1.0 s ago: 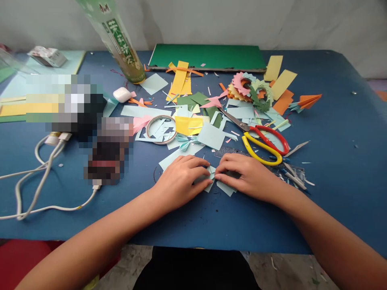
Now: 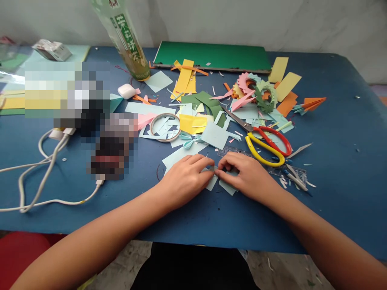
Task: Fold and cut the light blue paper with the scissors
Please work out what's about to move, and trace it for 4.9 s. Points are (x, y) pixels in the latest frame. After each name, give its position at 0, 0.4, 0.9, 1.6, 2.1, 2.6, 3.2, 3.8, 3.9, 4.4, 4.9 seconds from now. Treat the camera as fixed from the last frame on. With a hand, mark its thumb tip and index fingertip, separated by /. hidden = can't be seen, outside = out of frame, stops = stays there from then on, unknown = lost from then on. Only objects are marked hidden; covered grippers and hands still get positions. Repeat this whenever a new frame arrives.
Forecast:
left hand: (210, 175)/(209, 177) (215, 185)/(215, 181) (214, 176)/(213, 178) (211, 172)/(214, 172) (210, 172)/(213, 174) (213, 182)/(212, 184) (210, 184)/(211, 185) (208, 188)/(210, 190) (208, 188)/(209, 191) (211, 188)/(214, 188) (208, 191)/(204, 187)
right hand: (218, 170)/(222, 172) (216, 170)/(219, 172) (221, 176)/(217, 173) (218, 170)/(220, 172) (223, 168)/(222, 170) (221, 175)/(218, 173) (220, 187)/(216, 184) (222, 188)/(218, 187) (221, 188)/(218, 189) (221, 194)/(221, 195) (222, 192)/(217, 189)

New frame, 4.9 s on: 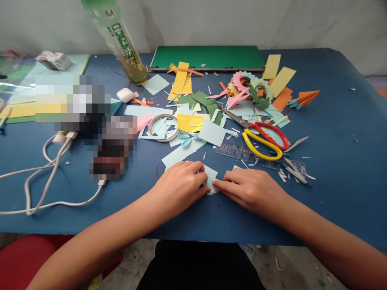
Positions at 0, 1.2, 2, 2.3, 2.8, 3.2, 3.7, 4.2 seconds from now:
small light blue paper square: (210, 179) (209, 176) (207, 178) (207, 178) (208, 177) (209, 177) (209, 180) (226, 170)
left hand: (207, 187)/(203, 184) (203, 168)/(206, 168) (202, 172)/(207, 174) (202, 174)/(206, 176) (203, 178)/(203, 178) (200, 184)/(207, 174) (207, 178)/(209, 176) (221, 177)/(217, 160)
right hand: (221, 188)/(217, 186) (217, 170)/(213, 170) (221, 181)/(210, 178) (220, 182)/(208, 180) (219, 182)/(208, 178) (229, 187)/(217, 181) (214, 177)/(212, 176) (245, 178)/(237, 177)

